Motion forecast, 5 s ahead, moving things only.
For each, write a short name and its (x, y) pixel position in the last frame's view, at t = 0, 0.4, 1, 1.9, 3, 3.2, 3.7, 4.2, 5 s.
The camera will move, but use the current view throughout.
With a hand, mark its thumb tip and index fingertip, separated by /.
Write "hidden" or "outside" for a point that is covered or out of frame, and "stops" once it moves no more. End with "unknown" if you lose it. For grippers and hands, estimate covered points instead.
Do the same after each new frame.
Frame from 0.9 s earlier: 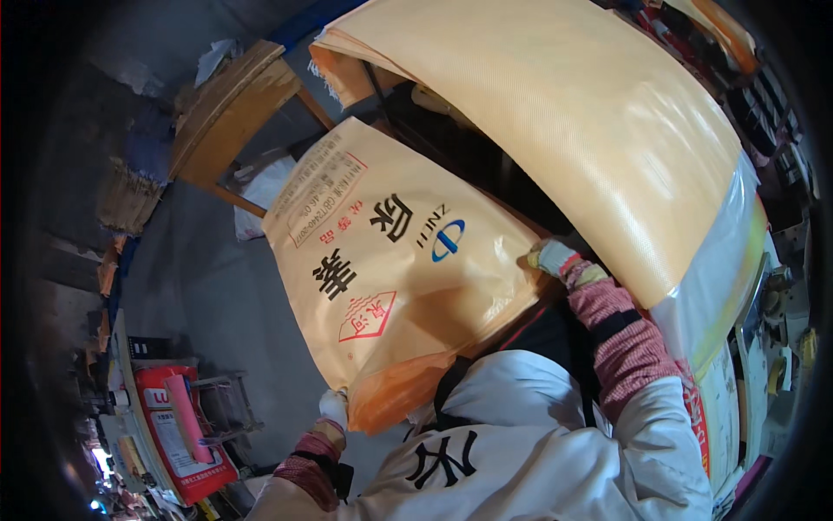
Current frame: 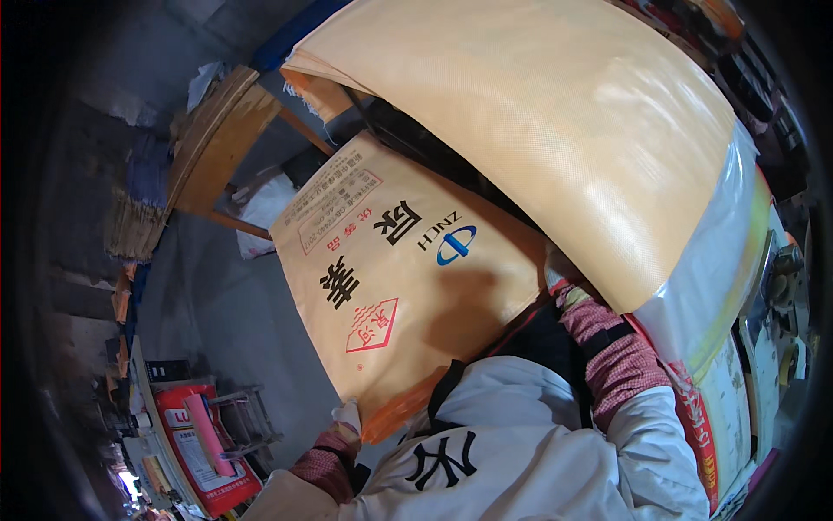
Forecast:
printed orange woven sack: (401, 274) (373, 272) (501, 279) stops
plain orange woven sack: (540, 117) (540, 117) (540, 117) (531, 36) (587, 96) (595, 89) (563, 67) outside (640, 240)
clear plastic liner: (703, 267) (703, 267) (703, 267) (721, 190) (760, 155) (737, 178) (729, 191) (703, 186) (707, 390)
left hand: (350, 398)/(351, 402) (346, 414)/(339, 403) (704, 167)/(705, 157) (731, 67)/(719, 64) unknown
right hand: (541, 255)/(551, 247) (516, 293)/(518, 291) (618, 331)/(630, 290) (703, 71)/(708, 79) (678, 236)/(667, 217) (752, 137)/(765, 137) (707, 120)/(713, 120) (703, 67)/(702, 53) (672, 445)/(684, 422)

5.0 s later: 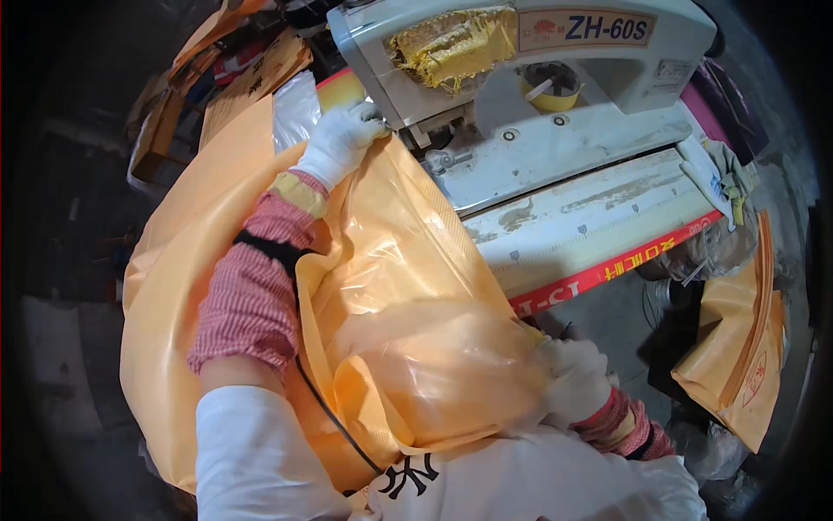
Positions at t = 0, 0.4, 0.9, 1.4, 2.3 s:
plain orange woven sack: (332, 306) (313, 298) (313, 269) (307, 224) (308, 323)
clear plastic liner: (436, 358) (416, 344) (413, 286) (424, 261) hidden
left hand: (381, 132)/(391, 125) (337, 114)/(347, 108) (353, 185)/(356, 170) (403, 393)/(434, 362) outside
right hand: (533, 365)/(524, 334) (497, 336)/(491, 299) (443, 188)/(428, 189) (450, 197)/(436, 180) (423, 304)/(417, 294)

